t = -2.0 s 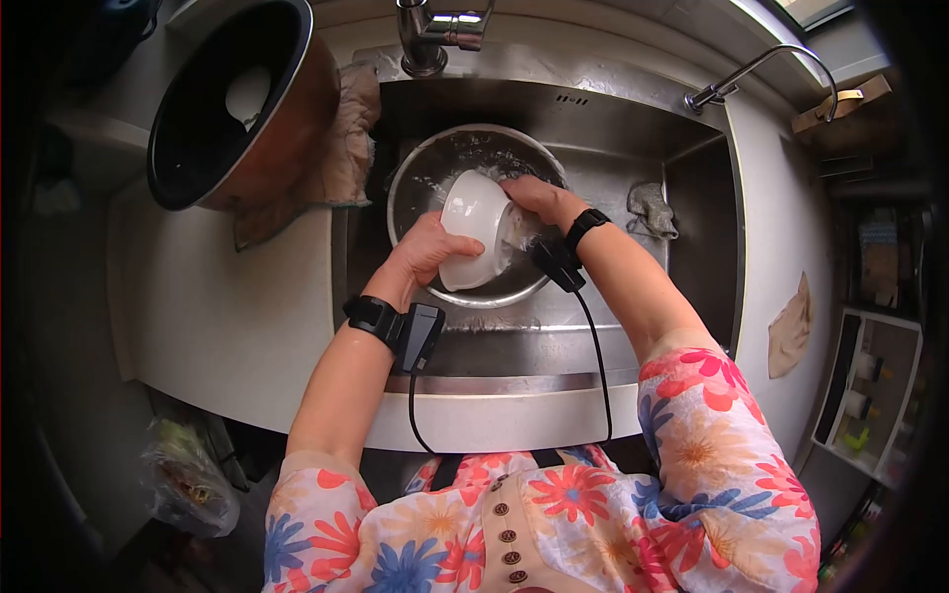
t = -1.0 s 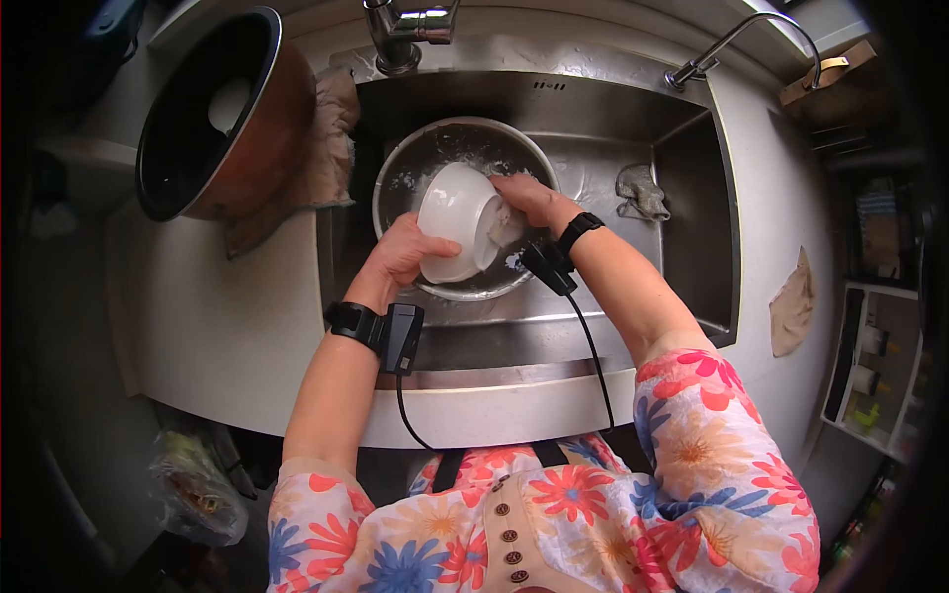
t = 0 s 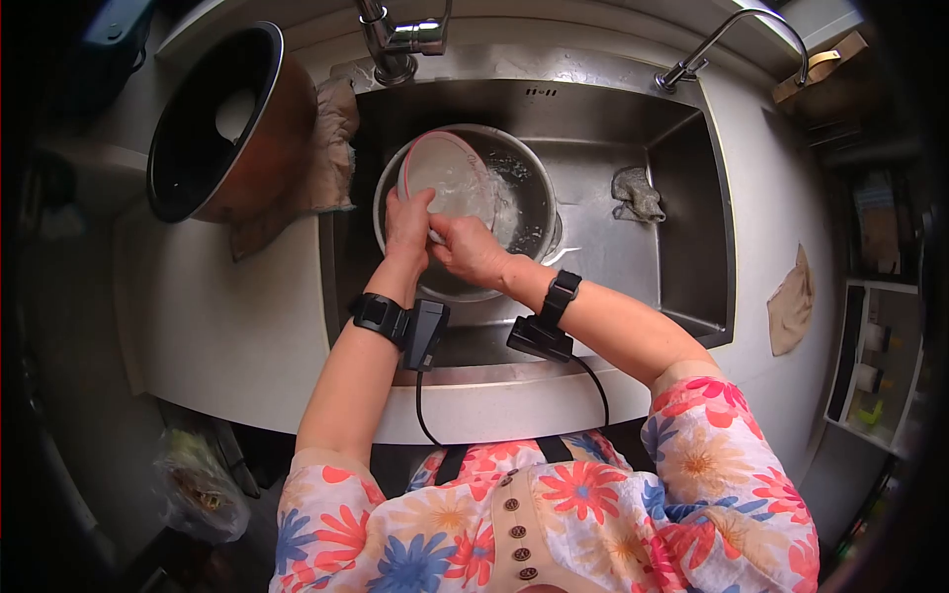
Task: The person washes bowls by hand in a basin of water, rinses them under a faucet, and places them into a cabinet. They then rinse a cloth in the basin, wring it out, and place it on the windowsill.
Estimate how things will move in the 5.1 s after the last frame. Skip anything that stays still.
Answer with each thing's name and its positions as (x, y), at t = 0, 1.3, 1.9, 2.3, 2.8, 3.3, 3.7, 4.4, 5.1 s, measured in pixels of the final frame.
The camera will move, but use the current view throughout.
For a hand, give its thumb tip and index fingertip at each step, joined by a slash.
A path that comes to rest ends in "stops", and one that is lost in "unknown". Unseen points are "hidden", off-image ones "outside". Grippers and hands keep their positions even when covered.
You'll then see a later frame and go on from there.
white bowl with red rim: (446, 185) (445, 218) (447, 214) (445, 212) (431, 223) (436, 221) (451, 191) (451, 205) (435, 159)
white dishcloth: (469, 205) (478, 226) (475, 224) (478, 215) (471, 212) (464, 256) stops
left hand: (428, 186)/(410, 180) (416, 209)/(408, 187) (418, 209)/(408, 185) (423, 212)/(406, 186) (407, 215)/(404, 185) (398, 201)/(419, 165) (410, 208)/(410, 196) (413, 233)/(415, 217) (423, 200)/(437, 208)
right hand: (431, 239)/(430, 232) (463, 274)/(452, 269) (461, 276)/(454, 272) (433, 254)/(429, 250) (483, 258)/(463, 242) (463, 197)/(464, 185) (488, 213)/(482, 203) (475, 239)/(475, 234) (479, 179)/(472, 171)

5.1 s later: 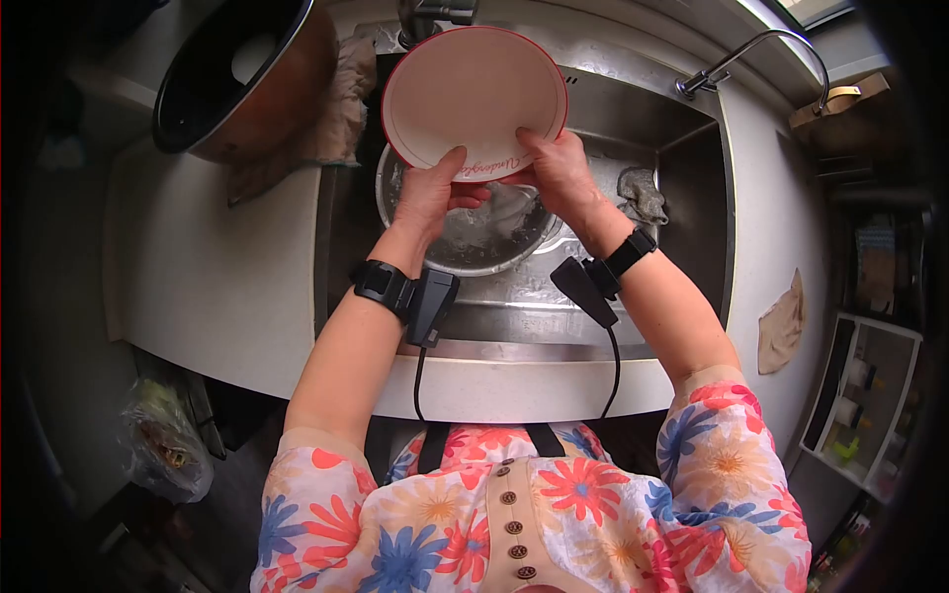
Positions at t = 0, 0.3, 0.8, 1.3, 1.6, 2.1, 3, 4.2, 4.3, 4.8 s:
white bowl with red rim: (474, 104) (477, 135) (434, 136) (430, 145) (445, 121) (515, 84) (704, 283) (741, 272) stops
wooden cabinet door: hidden hidden hidden hidden hidden (712, 326) (678, 378) (652, 396) stops
left hand: (455, 144)/(467, 158) (422, 142)/(414, 121) (394, 178)/(404, 165) (392, 184)/(405, 178) (400, 154)/(402, 140) (464, 114)/(462, 116) (695, 274)/(687, 278) (736, 240)/(719, 244) (723, 213)/(707, 219) (690, 166)/(679, 153)
right hand: (520, 131)/(511, 124) (538, 169)/(529, 159) (530, 194)/(522, 163) (549, 175)/(546, 154) (705, 242)/(708, 227) (696, 310)/(699, 305) (646, 443)/(647, 430) (633, 468)/(633, 469) (636, 467)/(635, 466) (642, 465)/(633, 465)

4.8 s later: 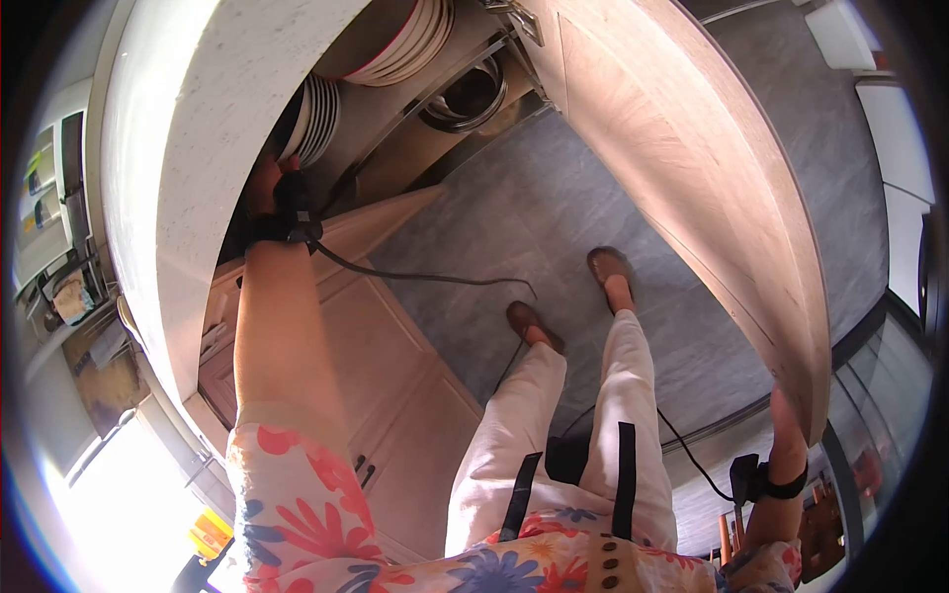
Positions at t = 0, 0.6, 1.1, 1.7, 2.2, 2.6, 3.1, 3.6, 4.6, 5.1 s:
blue-and-white patterned bowl: hidden (388, 148) (343, 402) (367, 545) (372, 492) (363, 501) (379, 469) (374, 462) (376, 492) (377, 498)
white dishcloth: hidden hidden hidden hidden (355, 503) (382, 465) (368, 488) (364, 484) (363, 460) (363, 447)
wooden cabinet door: (694, 185) (675, 169) (592, 231) (794, 336) hidden hidden hidden hidden hidden hidden
left hand: (288, 163)/(287, 176) (365, 191)/(367, 184) (341, 443)/(322, 401) (379, 562)/(359, 550) (372, 509)/(359, 499) (366, 511)/(351, 504) (367, 480)/(361, 472) (373, 476)/(374, 474) (386, 501)/(373, 487) (379, 507)/(373, 492)
right hand: (783, 348)/(786, 329) (752, 348)/(749, 335) (555, 353)/(566, 344) (764, 301)/(769, 273) (370, 510)/(363, 495) (391, 456)/(393, 445) (402, 490)/(400, 481) (399, 486)/(400, 480) (367, 502)/(369, 487) (375, 436)/(376, 429)

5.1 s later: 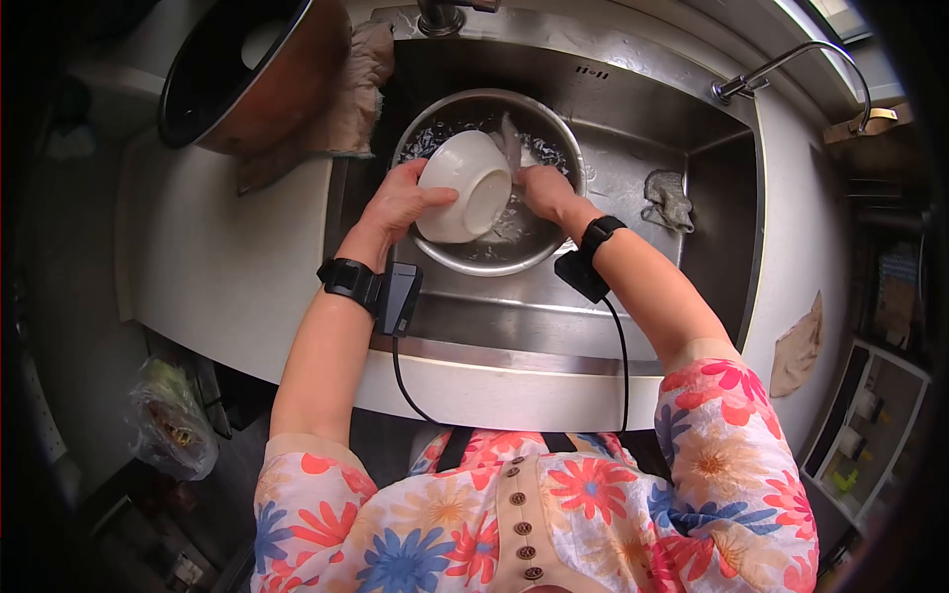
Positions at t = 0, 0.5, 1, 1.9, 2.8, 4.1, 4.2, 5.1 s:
blue-and-white patterned bowl: (464, 187) (469, 197) (462, 206) (491, 178) (479, 203) (492, 180) (488, 184) (473, 199)
white dishcloth: (513, 163) (501, 131) (502, 143) (540, 213) (534, 166) (538, 209) (537, 210) (467, 133)
left hand: (459, 195)/(454, 172) (494, 203)/(493, 178) (487, 194)/(489, 183) (492, 203)/(497, 184) (485, 218)/(483, 197) (483, 217)/(490, 189) (475, 219)/(483, 191) (502, 188)/(501, 167)
right hand: (527, 185)/(519, 178) (463, 165)/(465, 137) (462, 170)/(475, 133) (531, 137)/(501, 155) (529, 152)/(531, 152) (525, 140)/(501, 154) (525, 137)/(504, 149) (461, 178)/(460, 158)

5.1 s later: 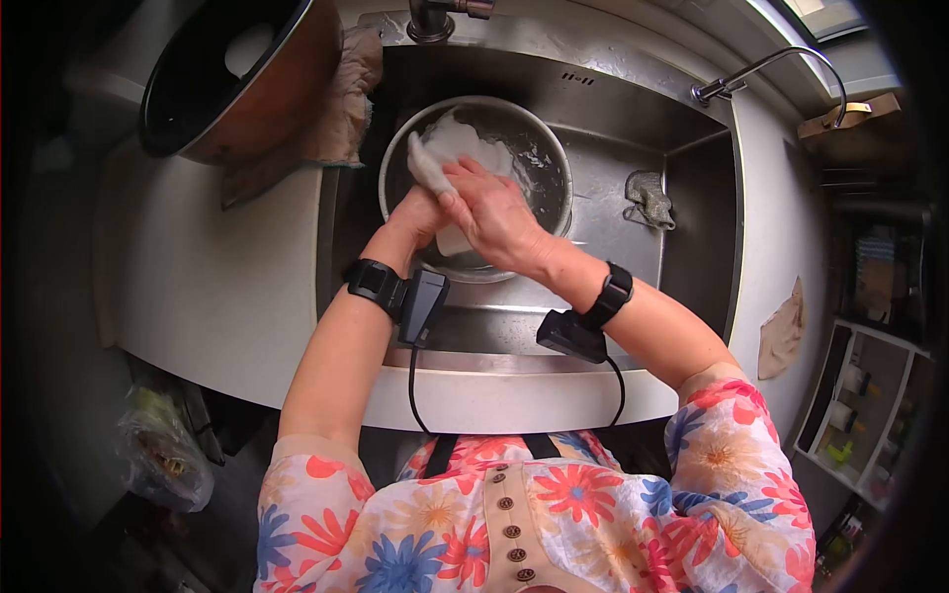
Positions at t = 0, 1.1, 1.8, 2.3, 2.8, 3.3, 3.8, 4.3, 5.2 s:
blue-and-white patterned bowl: (461, 215) (476, 169) (462, 172) (461, 172) (459, 187) (469, 182) (458, 198) (465, 196) (484, 166)
white dishcloth: (452, 153) (534, 197) (486, 197) (483, 189) (472, 218) (498, 179) (498, 206) hidden hidden
left hand: (489, 203)/(488, 180) (468, 194)/(473, 162) (439, 155)/(427, 157) (438, 158)/(416, 138) (442, 161)/(421, 154) (451, 157)/(436, 142) (435, 164)/(431, 144) (441, 167)/(456, 132) (463, 191)/(442, 192)
right hand: (448, 197)/(447, 176) (527, 145)/(504, 154) (462, 233)/(456, 222) (457, 233)/(457, 223) (447, 225)/(446, 235) (459, 186)/(463, 193) (502, 248)/(493, 240) (499, 197)/(494, 192) (535, 163)/(524, 142)

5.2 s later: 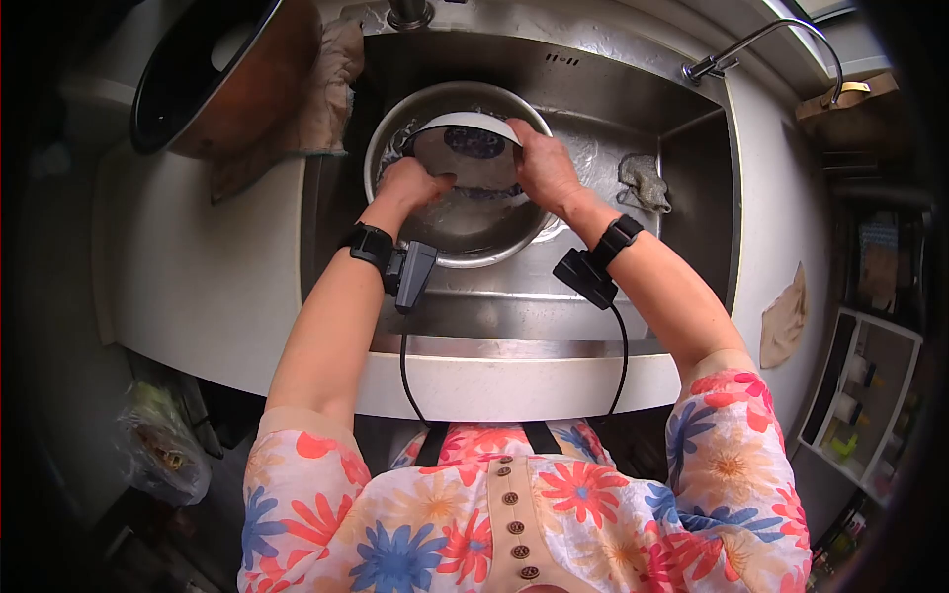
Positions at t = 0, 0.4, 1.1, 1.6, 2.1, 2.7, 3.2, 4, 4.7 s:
blue-and-white patterned bowl: (466, 156) (575, 113) (558, 165) (525, 129) (606, 119) (665, 315) (686, 308) hidden hidden
wooden cabinet door: hidden hidden hidden hidden (685, 388) (708, 338) (675, 377) (680, 395) (660, 361)
left hand: (445, 182)/(424, 184) (424, 188)/(414, 167) (524, 188)/(520, 196) (469, 124)/(467, 102) (572, 155)/(565, 159) (648, 323)/(643, 316) (673, 311)/(665, 312) (757, 158)/(743, 150) (617, 331)/(602, 325)
right hand: (517, 150)/(506, 129) (650, 122)/(634, 77) (604, 199)/(590, 196) (685, 234)/(672, 216) (666, 372)/(666, 367) (681, 316)/(674, 315) (621, 409)/(621, 410) (636, 440)/(643, 436) (603, 370)/(598, 368)

